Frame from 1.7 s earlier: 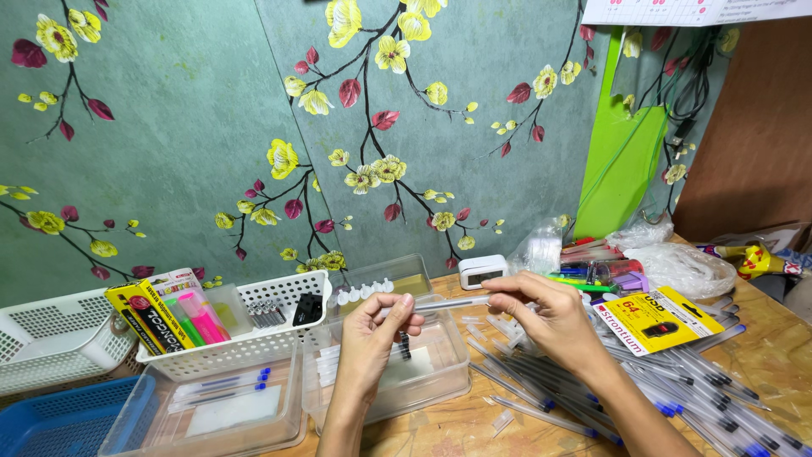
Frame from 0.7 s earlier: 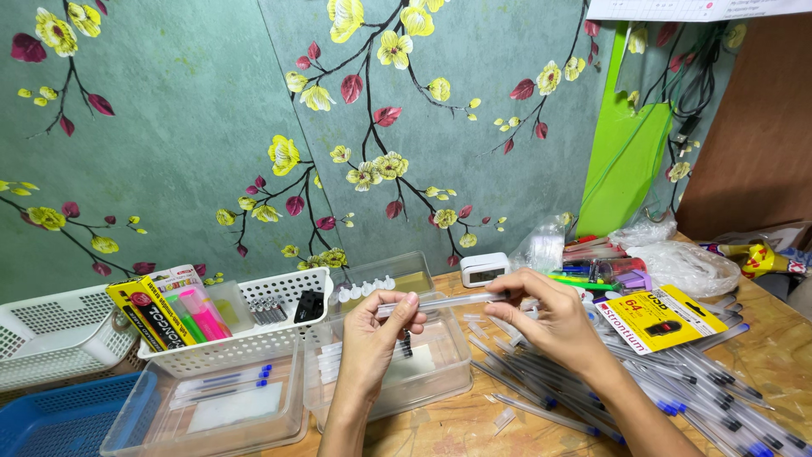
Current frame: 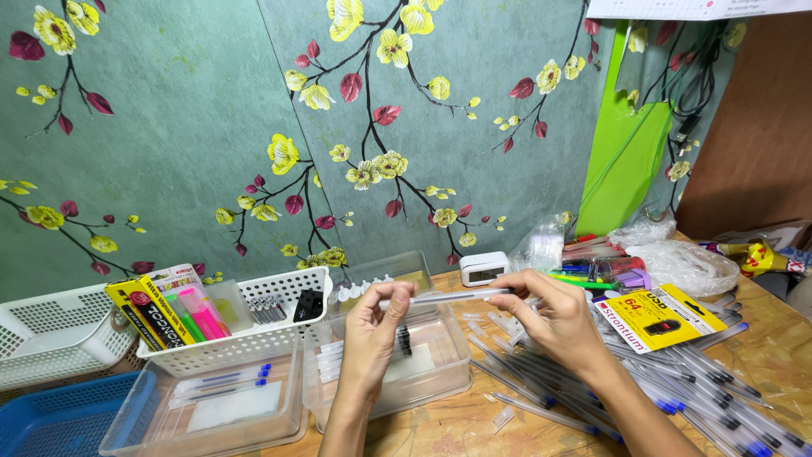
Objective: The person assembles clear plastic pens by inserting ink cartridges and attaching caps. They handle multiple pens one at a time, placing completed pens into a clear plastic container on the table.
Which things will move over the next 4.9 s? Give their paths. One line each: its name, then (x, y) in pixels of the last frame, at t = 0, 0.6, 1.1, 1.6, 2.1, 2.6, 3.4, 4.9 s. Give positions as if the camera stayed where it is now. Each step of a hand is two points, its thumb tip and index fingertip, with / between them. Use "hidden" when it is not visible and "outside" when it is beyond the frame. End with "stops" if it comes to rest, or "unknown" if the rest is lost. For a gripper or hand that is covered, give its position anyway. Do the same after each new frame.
clear pen with black end cap: (445, 297) (448, 287) (440, 301) (442, 304) (442, 300) (446, 305) (449, 313) (460, 304)
left hand: (402, 294)/(411, 284) (398, 294)/(401, 295) (404, 300)/(406, 291) (415, 307)/(415, 297) (417, 306)/(417, 295) (419, 308)/(421, 298) (424, 308)/(424, 300) (416, 315)/(417, 302)
right hand: (496, 300)/(498, 284) (506, 286)/(516, 304) (491, 310)/(487, 291) (491, 310)/(486, 291) (491, 313)/(486, 276) (498, 296)/(486, 274) (475, 334)/(472, 307) (503, 313)/(495, 292)

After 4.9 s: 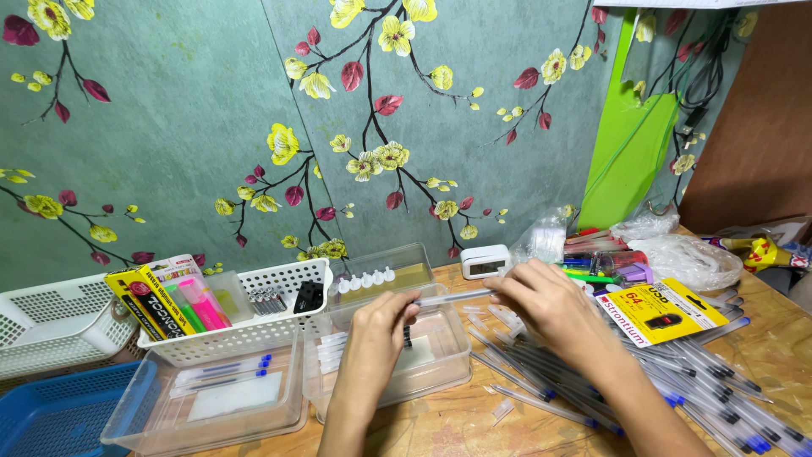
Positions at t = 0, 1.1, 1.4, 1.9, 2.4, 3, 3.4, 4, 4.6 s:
clear pen with black end cap: (459, 296) (473, 295) (454, 291) (450, 297) (421, 307) (378, 335) (359, 331) (355, 335) (367, 331)
left hand: (415, 307)/(416, 293) (434, 313)/(436, 300) (414, 301)/(416, 300) (416, 306)/(415, 299) (405, 313)/(404, 305) (314, 340)/(313, 327) (302, 338)/(292, 318) (299, 340)/(291, 326) (313, 338)/(306, 324)
right hand: (503, 305)/(496, 283) (496, 293)/(492, 282) (510, 278)/(501, 268) (503, 285)/(507, 297) (471, 304)/(465, 303) (401, 331)/(399, 350) (382, 324)/(391, 316) (380, 319)/(376, 317) (398, 328)/(398, 310)

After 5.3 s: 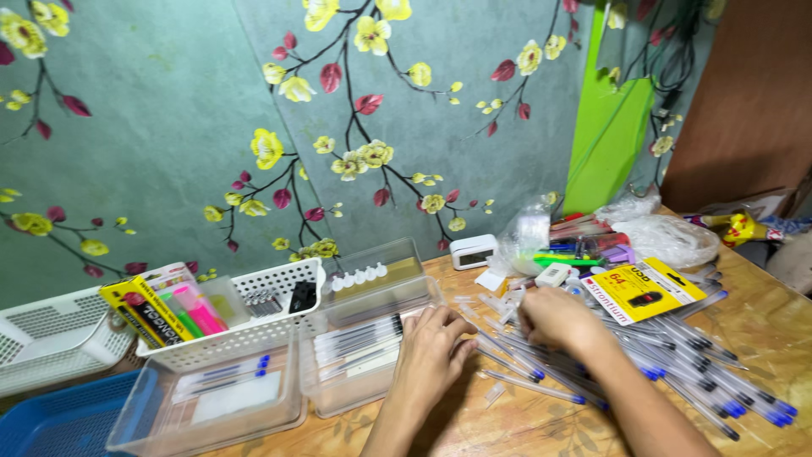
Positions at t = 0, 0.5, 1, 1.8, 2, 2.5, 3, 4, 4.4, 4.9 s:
clear pen with blue end cap: hidden hidden (564, 302) (493, 266) (491, 271) (477, 289) (468, 297) (435, 291) stops
left hand: (474, 345)/(470, 332) (489, 311)/(494, 307) (501, 308)/(508, 300) (427, 277)/(427, 264) (429, 282)/(429, 269) (438, 300)/(441, 296) (441, 305)/(441, 295) (398, 296)/(402, 296) stops
right hand: (539, 337)/(532, 332) (543, 360)/(538, 332) (550, 296)/(548, 296) (509, 278)/(499, 259) (509, 279)/(498, 260) (497, 298)/(486, 276) (485, 301)/(488, 289) (485, 282)/(478, 275) (485, 285)/(480, 272) (481, 295)/(483, 275)

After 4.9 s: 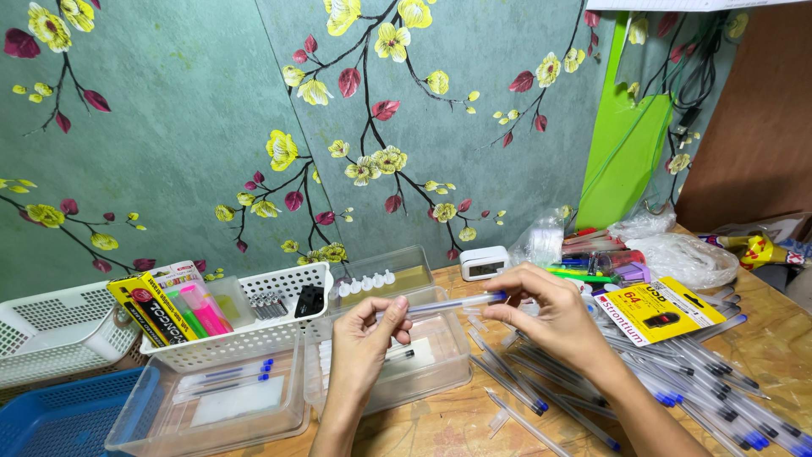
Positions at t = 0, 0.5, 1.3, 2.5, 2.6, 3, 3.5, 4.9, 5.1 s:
clear pen with blue end cap: (444, 305) (441, 309) (446, 304) (444, 309) (444, 311) (443, 308) (442, 309) (448, 315) (465, 294)
left hand: (401, 304)/(408, 309) (407, 306)/(411, 307) (403, 303)/(407, 310) (416, 310)/(413, 308) (416, 310)/(413, 307) (413, 308)/(412, 307) (413, 308)/(410, 306) (438, 329)/(430, 315) (414, 314)/(408, 300)
right hand: (492, 311)/(494, 290) (493, 299)/(495, 291) (493, 306)/(491, 290) (492, 306)/(495, 300) (489, 307)/(498, 305) (489, 314)/(492, 302) (489, 314)/(492, 299) (499, 296)/(492, 287) (518, 277)/(510, 276)

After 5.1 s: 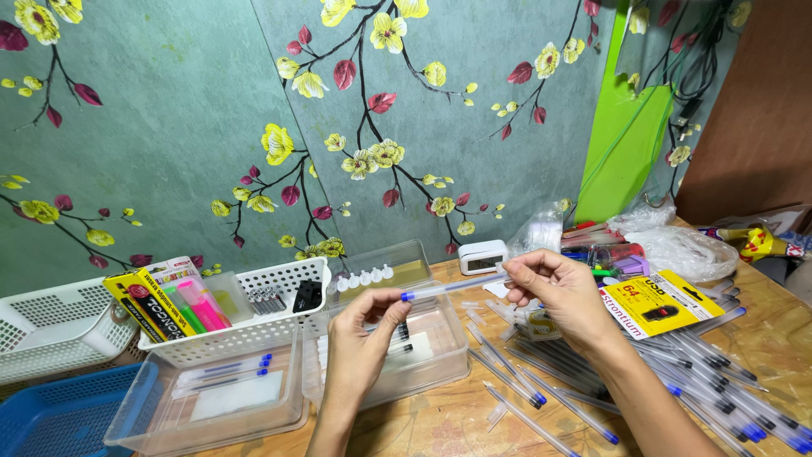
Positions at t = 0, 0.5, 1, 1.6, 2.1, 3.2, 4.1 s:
left hand: (409, 306)/(404, 292) (405, 299)/(398, 308) (408, 304)/(400, 281) (415, 309)/(403, 289) (419, 312)/(404, 288) (419, 311)/(408, 298) (419, 311)/(407, 304)
right hand: (515, 268)/(507, 268) (503, 285)/(497, 274) (502, 285)/(497, 279) (499, 288)/(495, 277) (495, 291)/(491, 279) (492, 297)/(488, 285) (490, 300)/(487, 289)

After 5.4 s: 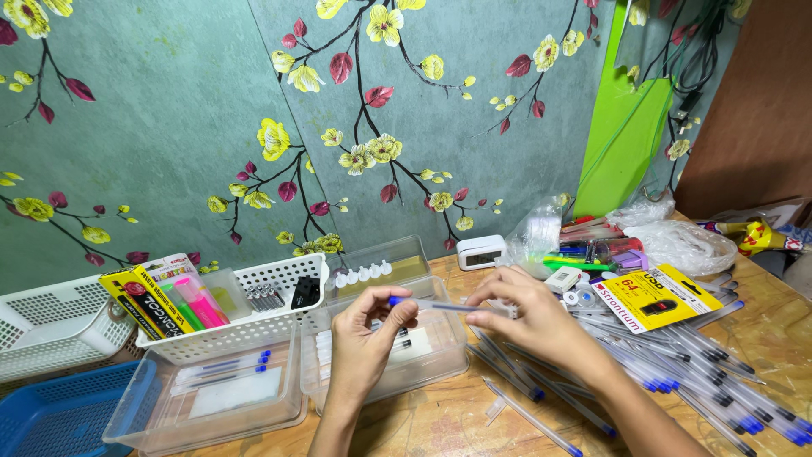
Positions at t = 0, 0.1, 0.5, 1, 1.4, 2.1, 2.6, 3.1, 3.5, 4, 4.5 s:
clear pen with blue end cap: (449, 307) (457, 315) (484, 301) (387, 315) (229, 357) (195, 378) (216, 367) (221, 365) stops
left hand: (412, 305)/(410, 291) (425, 311)/(421, 283) (449, 325)/(450, 305) (351, 322)/(344, 300) (188, 364)/(169, 344) (139, 405)/(141, 396) (186, 405)/(174, 384) (284, 357)/(269, 342) (443, 346)/(432, 327) (478, 317)/(486, 314) (471, 336)/(464, 294)
right hand: (472, 320)/(474, 305) (464, 332)/(466, 316) (467, 314)/(460, 305) (440, 325)/(433, 316) (277, 364)/(286, 351) (238, 373)/(233, 370) (261, 336)/(263, 325) (383, 335)/(387, 330) (519, 303)/(526, 299) (555, 350)/(549, 332) (548, 354)/(546, 338)

